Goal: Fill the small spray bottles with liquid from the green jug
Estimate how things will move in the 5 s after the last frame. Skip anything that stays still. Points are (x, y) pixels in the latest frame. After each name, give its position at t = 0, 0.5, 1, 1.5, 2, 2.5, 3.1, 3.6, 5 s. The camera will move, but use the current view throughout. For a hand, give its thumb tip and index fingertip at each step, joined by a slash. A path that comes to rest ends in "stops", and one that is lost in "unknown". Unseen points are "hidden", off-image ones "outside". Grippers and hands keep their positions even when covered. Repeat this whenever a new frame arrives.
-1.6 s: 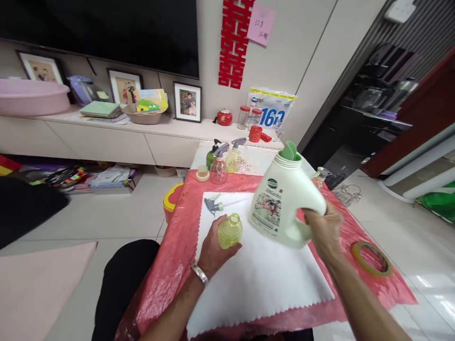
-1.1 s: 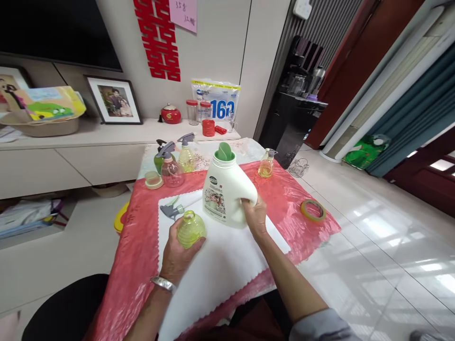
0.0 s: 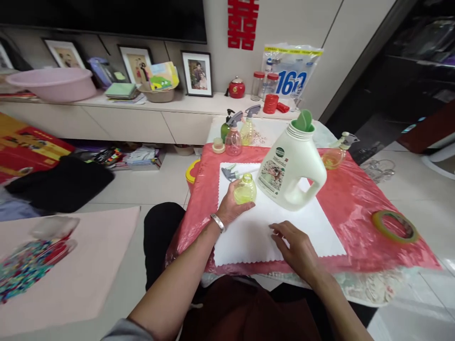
yellow ribbed spray bottle: (245, 189) (244, 196) (245, 198) (245, 197) (244, 198) stops
gray spray head with green trigger: (229, 173) (229, 173) (227, 174) (277, 111) (249, 165) (248, 174) (252, 176) (253, 179) (254, 180)
left hand: (256, 204)/(242, 182) (255, 210)/(242, 184) (253, 214)/(242, 186) (254, 211)/(241, 185) (256, 211)/(243, 186) (255, 212)/(243, 185) (255, 212)/(243, 185) (255, 211)/(243, 186) (255, 208)/(243, 186)
right hand: (277, 234)/(269, 228) (243, 169)/(241, 172) (226, 177)/(228, 172) (272, 136)/(272, 121) (248, 178)/(245, 168) (247, 187)/(242, 177) (248, 187)/(244, 176) (244, 189)/(247, 181) (250, 189)/(248, 180)

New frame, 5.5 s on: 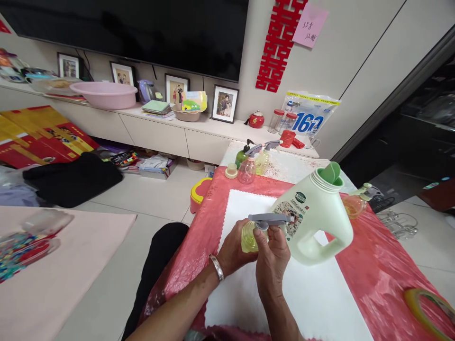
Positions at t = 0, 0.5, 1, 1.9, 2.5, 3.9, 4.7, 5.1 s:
right hand: (257, 229)/(261, 223) (254, 226)/(259, 222) (261, 231)/(260, 219) (253, 229)/(261, 215) (254, 227)/(261, 216) (256, 229)/(256, 217) stops

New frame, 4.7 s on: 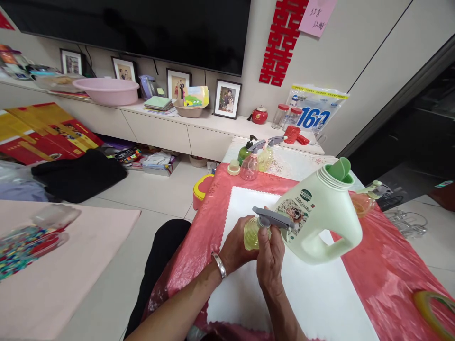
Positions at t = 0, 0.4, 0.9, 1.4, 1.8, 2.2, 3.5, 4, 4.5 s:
yellow ribbed spray bottle: (251, 235) (251, 235) (251, 235) (256, 233) (258, 240) (273, 248) (373, 225) (377, 224) (392, 227)
gray spray head with green trigger: (272, 218) (271, 218) (270, 217) (272, 219) (276, 229) (308, 241) (407, 212) (407, 209) (423, 212)
right hand: (264, 227)/(258, 214) (260, 226)/(258, 217) (261, 225)/(258, 218) (250, 236)/(254, 221) (257, 253)/(262, 219) (267, 261)/(275, 231) (378, 216)/(393, 218) (376, 217)/(391, 219) (365, 243)/(367, 242)

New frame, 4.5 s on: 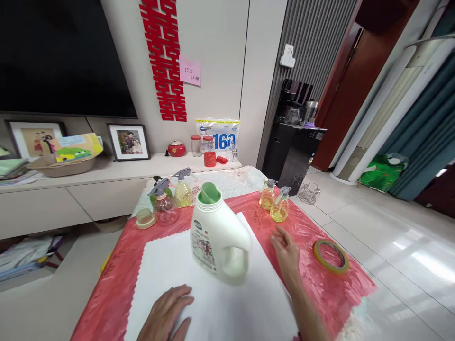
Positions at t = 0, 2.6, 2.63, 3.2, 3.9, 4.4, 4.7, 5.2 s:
pink clear spray bottle: (166, 209) (149, 313) (151, 317) outside (178, 340) outside (176, 339) outside
gray spray head with pink trigger: (161, 187) (88, 266) (88, 269) (105, 314) (111, 315) (111, 320) (105, 321) (106, 324)
left hand: (188, 320)/(193, 301) (98, 290)/(110, 267) (97, 296)/(110, 271) outside/(124, 319) outside/(130, 307) outside/(136, 304) outside/(129, 308) outside/(136, 310)
right hand: (274, 232)/(277, 228) (214, 314)/(200, 292) (214, 314)/(200, 292) outside/(174, 312) outside/(190, 300) outside/(182, 310) outside/(192, 299) (213, 334)/(182, 308)

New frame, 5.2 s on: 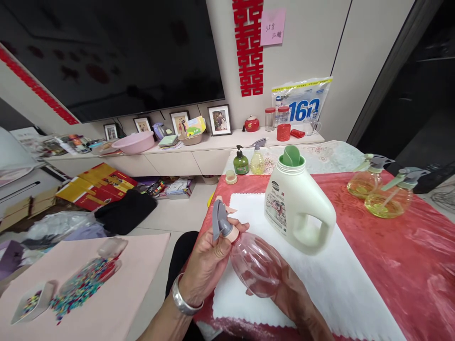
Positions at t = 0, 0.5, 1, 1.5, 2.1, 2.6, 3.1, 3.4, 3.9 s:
pale green detergent jug: (297, 201) (297, 201) (297, 201) (297, 201) (297, 201) (297, 201) (295, 202) (302, 202) (358, 209)
pink clear spray bottle: (255, 263) (257, 258) (280, 279) (291, 279) (267, 259) (262, 239) (261, 238) stops
gray spray head with pink trigger: (222, 221) (215, 216) (203, 191) (243, 202) stops
left hand: (234, 237)/(235, 222) (224, 225)/(223, 215) (210, 192)/(212, 194) (246, 207)/(243, 210) (278, 295)/(274, 247) (272, 259)/(255, 223) (270, 254)/(252, 223) (270, 255)/(252, 223) (267, 249)/(248, 223)
right hand: (283, 269)/(258, 242) (273, 294)/(271, 240) (321, 320)/(284, 249) (333, 320)/(292, 247) (291, 283)/(270, 237) (332, 250)/(347, 243) (309, 216)/(319, 215) (322, 215)/(335, 217) (397, 230)/(421, 233)

